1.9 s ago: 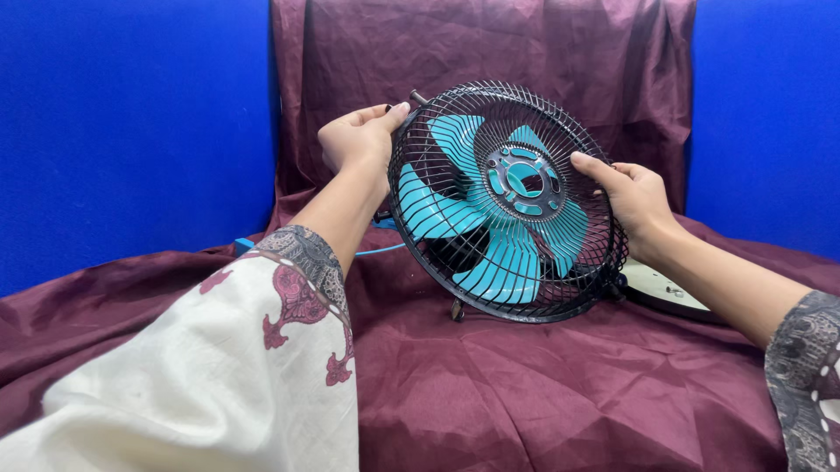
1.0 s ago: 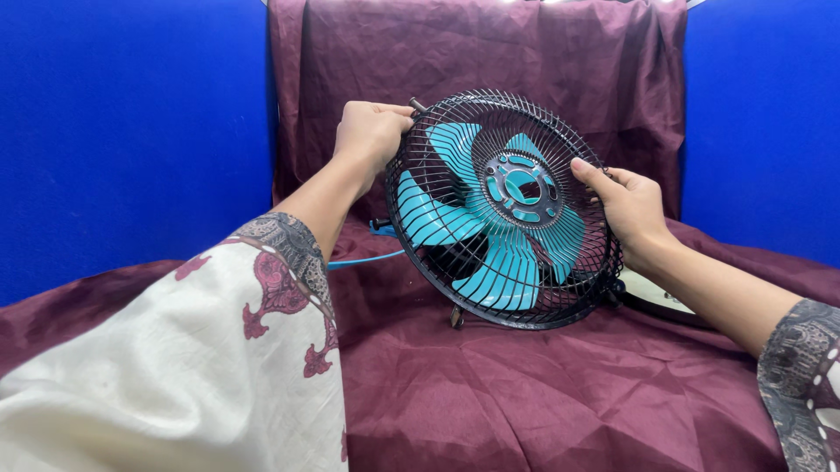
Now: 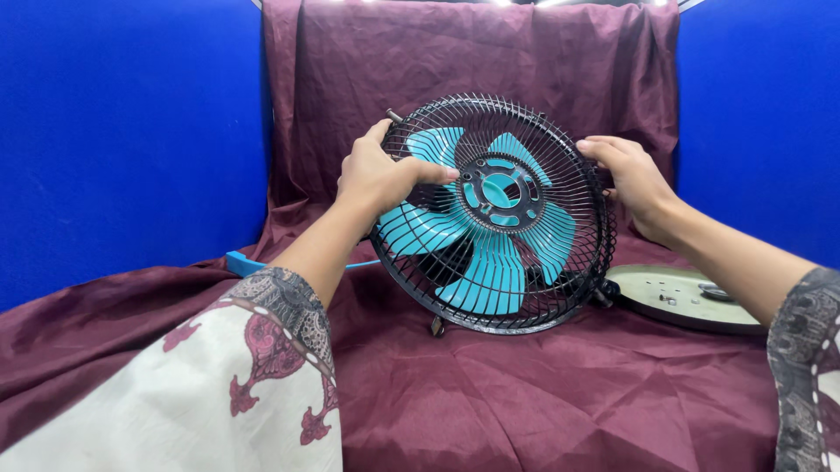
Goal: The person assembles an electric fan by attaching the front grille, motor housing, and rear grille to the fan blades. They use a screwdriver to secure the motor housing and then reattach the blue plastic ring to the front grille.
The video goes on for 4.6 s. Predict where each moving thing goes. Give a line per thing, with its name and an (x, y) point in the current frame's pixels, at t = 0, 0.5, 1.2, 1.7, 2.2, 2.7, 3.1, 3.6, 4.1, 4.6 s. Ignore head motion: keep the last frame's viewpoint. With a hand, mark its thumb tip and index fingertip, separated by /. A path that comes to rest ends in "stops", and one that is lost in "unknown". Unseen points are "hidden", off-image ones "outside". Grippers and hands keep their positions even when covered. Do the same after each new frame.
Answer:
black wire-caged fan head with turquoise blades: (493, 214) (493, 213) (495, 215) (488, 219) (482, 220) (477, 221) (488, 216) (494, 202) (494, 198) (500, 192)
left hand: (449, 180)/(386, 126) (446, 177)/(381, 125) (452, 177)/(385, 122) (436, 183)/(401, 149) (433, 188)/(381, 141) (429, 207)/(337, 199) (453, 196)/(371, 211) (435, 218)/(447, 236) (435, 226)/(434, 230) (454, 228)/(445, 207)
right hand: (585, 145)/(574, 146) (531, 142)/(536, 114) (535, 140)/(531, 141) (601, 161)/(590, 182) (606, 229)/(588, 224) (602, 228)/(586, 227) (577, 241)/(562, 226) (572, 214)/(549, 224) (569, 212)/(550, 221) (573, 203)/(553, 214)

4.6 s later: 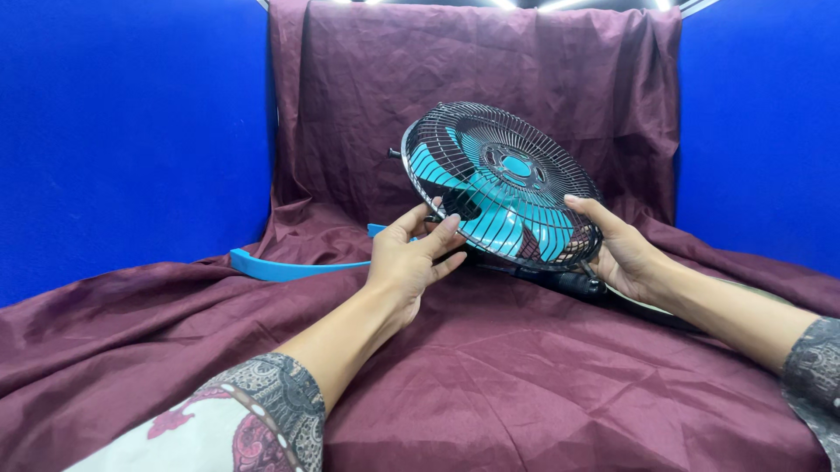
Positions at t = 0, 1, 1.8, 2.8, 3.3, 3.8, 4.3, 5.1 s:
black wire-caged fan head with turquoise blades: (501, 187) (499, 189) (492, 190) (484, 191) (472, 196) (468, 196) (444, 198) (443, 205)
left hand: (455, 222)/(446, 202) (415, 212)/(420, 207) (418, 211)/(416, 195) (387, 203)/(426, 214) (363, 205)/(432, 213) (356, 212)/(424, 218) (305, 210)/(396, 215) (361, 191)/(387, 207)
right hand: (572, 201)/(552, 211) (555, 221)/(533, 223) (558, 227)/(539, 235) (544, 227)/(527, 232) (545, 221)/(524, 238) (539, 231)/(522, 244) (514, 261)/(530, 228) (584, 189)/(558, 205)

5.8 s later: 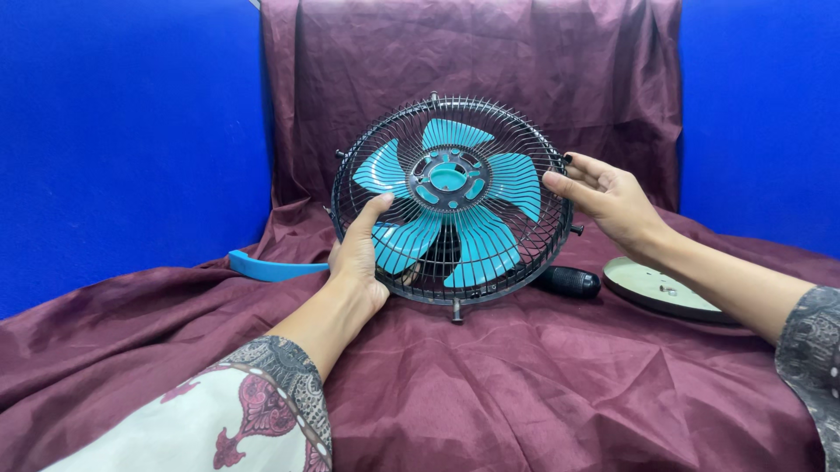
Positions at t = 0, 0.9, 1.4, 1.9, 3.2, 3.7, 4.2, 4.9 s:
black wire-caged fan head with turquoise blades: (451, 201) (454, 197) (449, 202) (478, 202) (490, 206) stops
curved blue plastic bracket: (281, 270) (281, 270) (281, 270) (281, 270) (316, 152) (447, 142) (580, 176) (703, 38)
black-handled screwdriver: (566, 281) (563, 282) (584, 259) (573, 271) stops
left hand: (388, 197)/(382, 209) (391, 191)/(387, 213) (386, 195)/(403, 211) (362, 163)/(369, 202) (329, 155)/(337, 155) (428, 141)/(449, 143) (523, 170)/(537, 152) outside/(501, 1)
right hand: (555, 178)/(555, 155) (567, 268)/(556, 260) (588, 261)/(592, 247) (561, 193)/(544, 201) (566, 212)/(557, 229) (562, 210)/(608, 145) (651, 147)/(673, 120) (632, 149)/(703, 83)

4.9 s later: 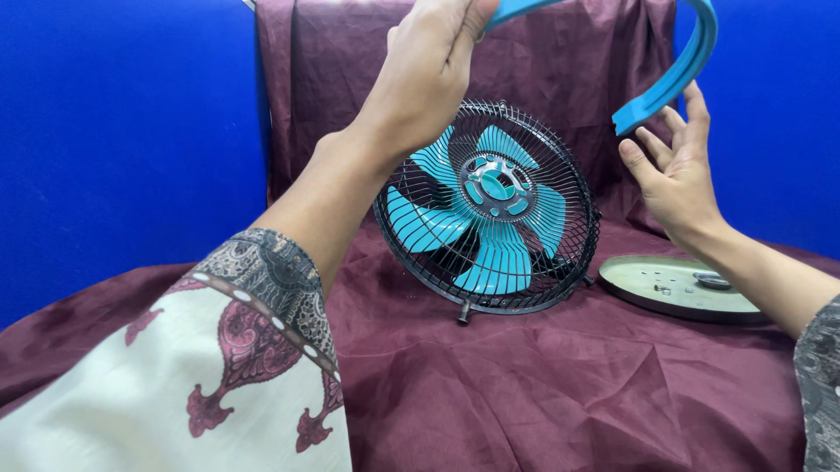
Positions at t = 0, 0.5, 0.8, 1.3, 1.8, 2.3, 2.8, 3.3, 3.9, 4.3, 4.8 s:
black wire-caged fan head with turquoise blades: (487, 207) (487, 207) (487, 207) (469, 208) (472, 207) (469, 207) (469, 206) (471, 206) (455, 206) (437, 204) (415, 206)
curved blue plastic bracket: (685, 39) outside outside (570, 54) (548, 85) (551, 58) (531, 82) (529, 84) (491, 149) (482, 161) (507, 217)
left hand: (488, 1)/(487, 5) outside (428, 115)/(360, 37) (370, 132)/(381, 168) (374, 131)/(390, 138) (374, 125)/(376, 111) (367, 107)/(375, 117) (379, 99)/(387, 116) (360, 125)/(332, 148) (340, 131)/(322, 156) (323, 176)/(306, 184)
right hand: (622, 149)/(690, 83) (634, 142)/(631, 148) (619, 162)/(618, 172) (628, 190)/(618, 193) (606, 190)/(594, 211) (610, 187)/(604, 195) (593, 189)/(585, 208) (591, 199)/(585, 216) (580, 180)/(551, 216) (550, 175)/(531, 187) (542, 195)/(517, 228)

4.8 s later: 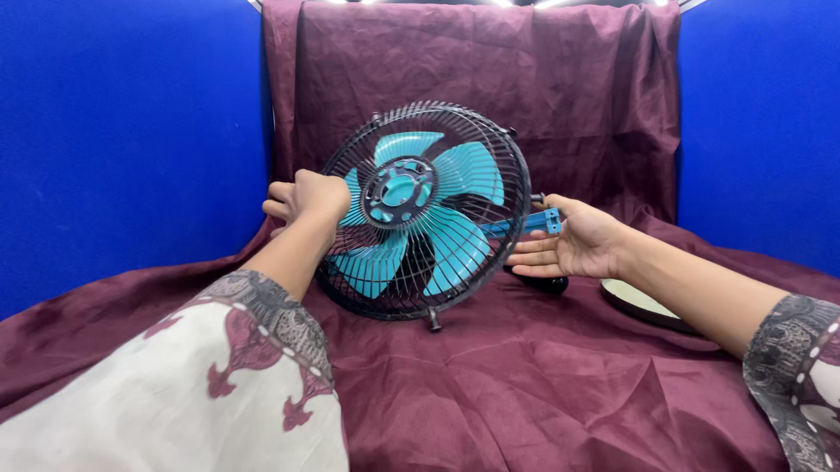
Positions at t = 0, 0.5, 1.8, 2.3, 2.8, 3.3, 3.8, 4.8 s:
black wire-caged fan head with turquoise blades: (420, 211) (396, 208) (392, 159) (400, 236) (408, 263) (414, 261) (412, 261) (427, 265)
curved blue plastic bracket: (514, 224) (528, 252) stops
dark motor cover with white band: hidden hidden (500, 204) (500, 204) (500, 204) (500, 204) (505, 211) (485, 77)
left hand: (330, 178)/(312, 185) (346, 198)/(294, 200) (235, 56)/(354, 139) (329, 178)/(344, 206) (334, 218)/(347, 239) (348, 209)/(357, 234) (350, 211)/(345, 243) (439, 205)/(382, 141)
right hand: (548, 203)/(522, 236) (520, 178)/(497, 198) (445, 249)/(458, 151) (485, 291)/(447, 204) (516, 302)/(449, 236) (518, 232)/(531, 182) (534, 211)/(537, 211) (504, 137)/(489, 131)

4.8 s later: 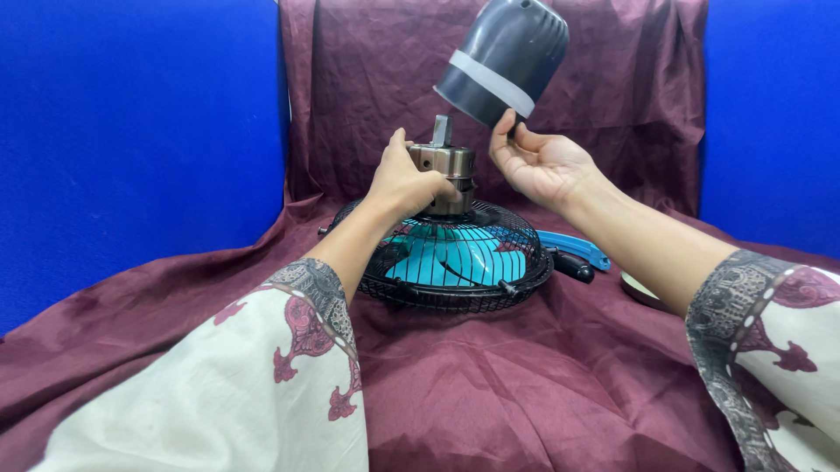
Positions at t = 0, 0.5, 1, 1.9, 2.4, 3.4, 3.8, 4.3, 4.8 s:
black wire-caged fan head with turquoise blades: (442, 254) (441, 258) (441, 258) (441, 258) (427, 256) (447, 173) stops
dark motor cover with white band: (503, 63) (437, 114) (440, 154) (427, 170) (424, 165) (478, 145) (490, 139) (495, 144) (497, 142)
left hand: (453, 195)/(395, 130) (472, 126)/(400, 84) (460, 171)/(405, 129) (463, 164)/(440, 167) (377, 192)/(368, 216) (410, 140)/(344, 118) (414, 139)/(346, 118) (449, 207)/(475, 64) (487, 209)/(483, 85)
right hand: (519, 126)/(504, 120) (483, 156)/(472, 171) (453, 226)/(468, 195) (556, 216)/(566, 243) (492, 227)/(510, 262) (516, 211)/(547, 92) (487, 198)/(529, 81) (489, 205)/(528, 92) (590, 130)/(573, 104)

